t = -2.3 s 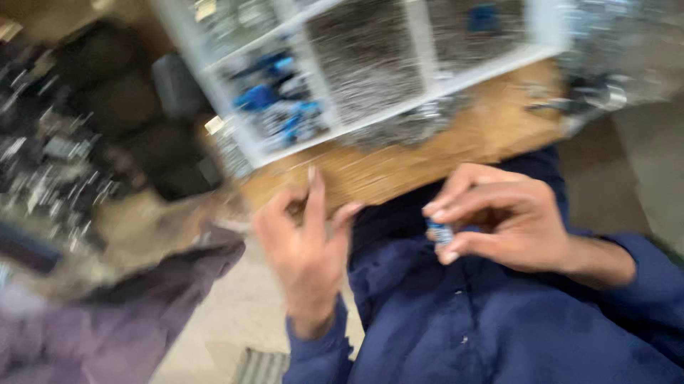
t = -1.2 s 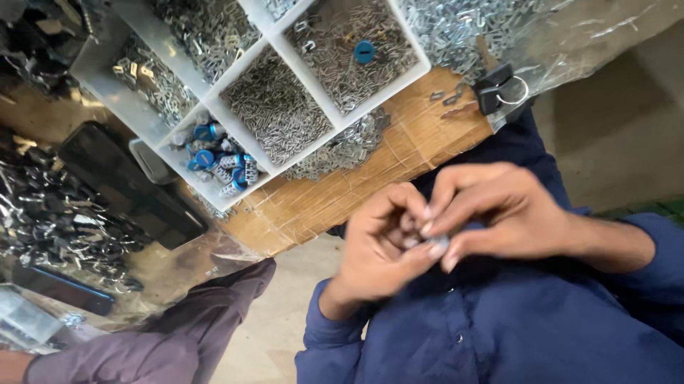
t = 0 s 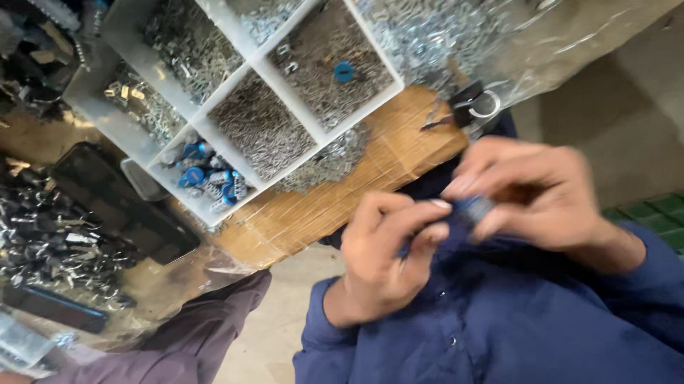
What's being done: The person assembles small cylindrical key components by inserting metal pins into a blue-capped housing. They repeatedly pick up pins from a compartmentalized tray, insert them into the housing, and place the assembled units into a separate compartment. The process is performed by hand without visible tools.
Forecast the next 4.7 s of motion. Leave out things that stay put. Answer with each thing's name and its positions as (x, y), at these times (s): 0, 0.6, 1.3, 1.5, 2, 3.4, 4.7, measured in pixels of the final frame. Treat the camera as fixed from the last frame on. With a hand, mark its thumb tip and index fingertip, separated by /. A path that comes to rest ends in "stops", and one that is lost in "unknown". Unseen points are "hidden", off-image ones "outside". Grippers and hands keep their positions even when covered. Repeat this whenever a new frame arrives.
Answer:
blue-capped lock cylinder: (472, 209) (396, 231) hidden hidden hidden hidden hidden
black-headed keys on a ring: (470, 106) (360, 259) hidden hidden hidden hidden hidden
blue-capped lock cylinder: hidden hidden hidden hidden (225, 216) (241, 111) (250, 123)
left hand: (454, 218)/(439, 193) (388, 248)/(366, 247) (137, 271)/(88, 278) (196, 191)/(174, 182) (216, 217)/(183, 220) (246, 143)/(222, 138) (235, 147)/(220, 147)
right hand: (479, 230)/(468, 193) (405, 231)/(390, 224) (369, 280)/(329, 242) (308, 213)/(271, 188) (263, 218)/(208, 210) (252, 127)/(229, 88) (264, 129)/(239, 101)

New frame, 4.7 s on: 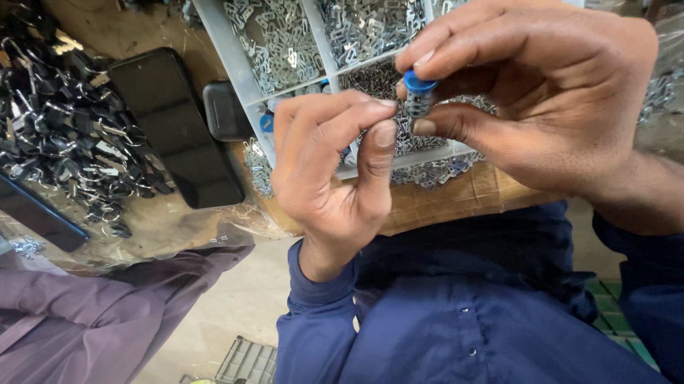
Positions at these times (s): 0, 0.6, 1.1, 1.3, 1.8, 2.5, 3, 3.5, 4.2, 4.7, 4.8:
blue-capped lock cylinder: (419, 94) (417, 106) (416, 113) (418, 105) (415, 110) (418, 94) (412, 96) (412, 90) (410, 108) (416, 70) (419, 82)
left hand: (390, 114)/(382, 108) (395, 126)/(376, 122) (402, 129)/(390, 120) (398, 129)/(387, 125) (408, 128)/(386, 116) (402, 113)/(392, 113) (395, 104)/(379, 99) (390, 113)/(372, 106) (404, 114)/(377, 105) (397, 107)/(391, 95) (395, 108)/(383, 105)
right hand: (425, 106)/(428, 65) (424, 115)/(431, 74) (432, 119)/(432, 97) (435, 110)/(435, 87) (430, 104)/(425, 95) (445, 104)/(443, 80) (432, 102)/(427, 85) (431, 102)/(429, 66) (439, 121)/(429, 99) (436, 93)/(440, 55) (442, 100)/(440, 61)

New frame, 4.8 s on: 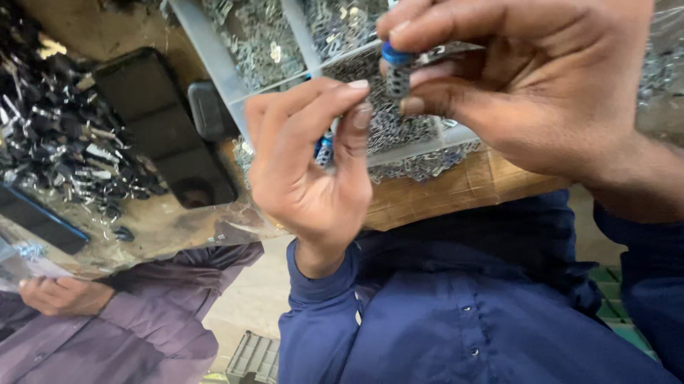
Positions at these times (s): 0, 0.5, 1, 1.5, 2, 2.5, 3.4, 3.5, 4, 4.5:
blue-capped lock cylinder: (398, 70) (387, 95) (395, 105) (398, 111) (388, 72) (401, 96) (402, 91) (399, 94) (397, 66) (394, 90)
left hand: (374, 99)/(360, 97) (372, 117)/(346, 121) (369, 117)/(336, 128) (381, 121)/(348, 133) (369, 95)/(353, 83) (381, 106)/(367, 107) (381, 107)/(371, 107) (385, 106)/(373, 98) (390, 104)/(375, 103) (374, 109)/(353, 108)
right hand: (424, 87)/(417, 46) (417, 99)/(408, 74) (413, 106)/(417, 75) (403, 115)/(409, 95) (410, 82)/(404, 45) (419, 107)/(422, 80) (416, 97)/(419, 67) (410, 102)/(414, 77) (416, 79)/(415, 49) (405, 101)/(404, 71)

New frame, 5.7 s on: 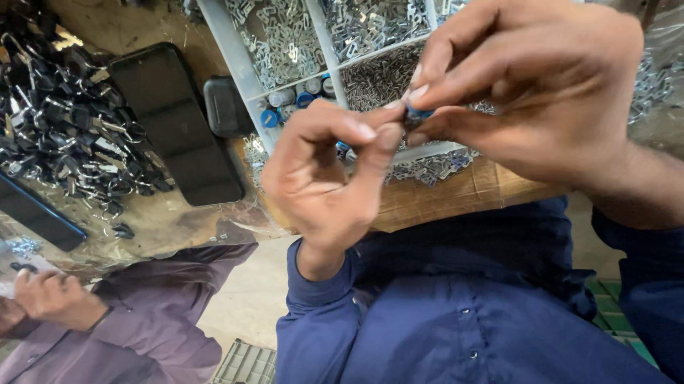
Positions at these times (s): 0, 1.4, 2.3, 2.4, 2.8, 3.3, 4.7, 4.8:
blue-capped lock cylinder: (418, 113) (611, 260) outside outside (585, 246) (423, 281) (425, 292) (426, 314)
right hand: (425, 117)/(424, 97) (606, 274)/(632, 252) outside outside (572, 267)/(605, 229) (433, 290)/(424, 273) (435, 310)/(419, 280) (437, 324)/(418, 295)

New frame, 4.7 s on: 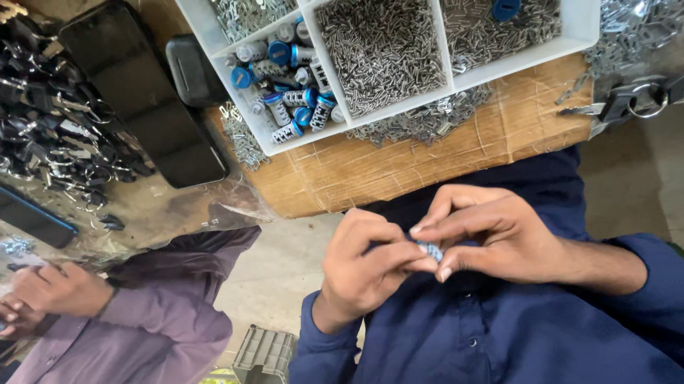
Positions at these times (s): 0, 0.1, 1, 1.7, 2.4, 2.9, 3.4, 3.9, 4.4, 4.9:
blue-capped lock cylinder: (429, 251) (432, 273) (450, 216) (427, 232) (449, 229) (454, 225) (442, 218) (445, 232) (467, 230) (448, 220)
left hand: (431, 265)/(414, 249) (440, 269)/(410, 246) (431, 229)/(439, 223) (409, 252)/(424, 241) (385, 194)/(367, 167) (379, 216)/(388, 205) (423, 240)/(437, 230) (337, 198)/(294, 174) (325, 209)/(323, 203) (385, 243)/(395, 233)
right hand: (442, 269)/(422, 238) (445, 283)/(422, 254) (455, 233)/(452, 201) (440, 252)/(429, 224) (460, 244)/(448, 215) (463, 239)/(454, 212) (450, 235)/(443, 205) (451, 242)/(438, 212) (467, 242)/(459, 210) (457, 236)/(448, 204)

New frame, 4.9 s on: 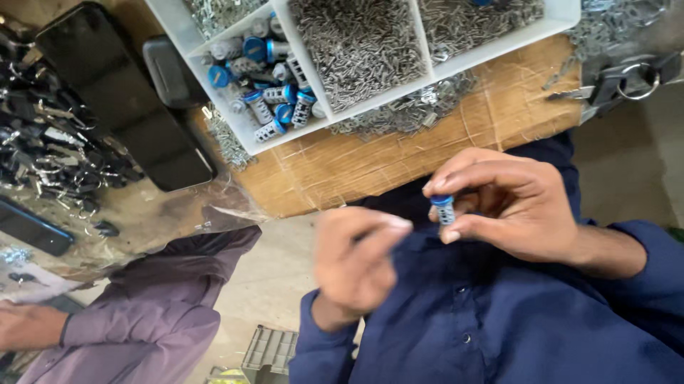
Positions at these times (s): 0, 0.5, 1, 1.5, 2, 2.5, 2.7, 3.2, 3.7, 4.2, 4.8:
blue-capped lock cylinder: (444, 209) (483, 253) (544, 203) (471, 206) (404, 190) (392, 182) (388, 173) (436, 201) outside (411, 147) (386, 156)
black-headed keys on a ring: (624, 82) (624, 82) (624, 82) (624, 82) (624, 82) (624, 82) (624, 82) (624, 82) (578, 60) (345, 157) (361, 118)
left hand: (381, 235)/(390, 225) (477, 237)/(490, 208) (488, 163)/(505, 144) (464, 219)/(466, 215) (310, 180)/(264, 158) (316, 191)/(306, 189) (337, 201)/(331, 196) (428, 200)/(430, 179) (548, 100)/(545, 77) (365, 163)/(320, 145) (365, 149)/(335, 149)
right hand: (454, 224)/(443, 193) (495, 259)/(490, 228) (542, 223)/(552, 182) (475, 221)/(475, 188) (415, 209)/(401, 179) (402, 198)/(386, 168) (400, 190)/(383, 157) (450, 202)/(432, 175) outside (423, 147)/(408, 135) (403, 151)/(392, 144)

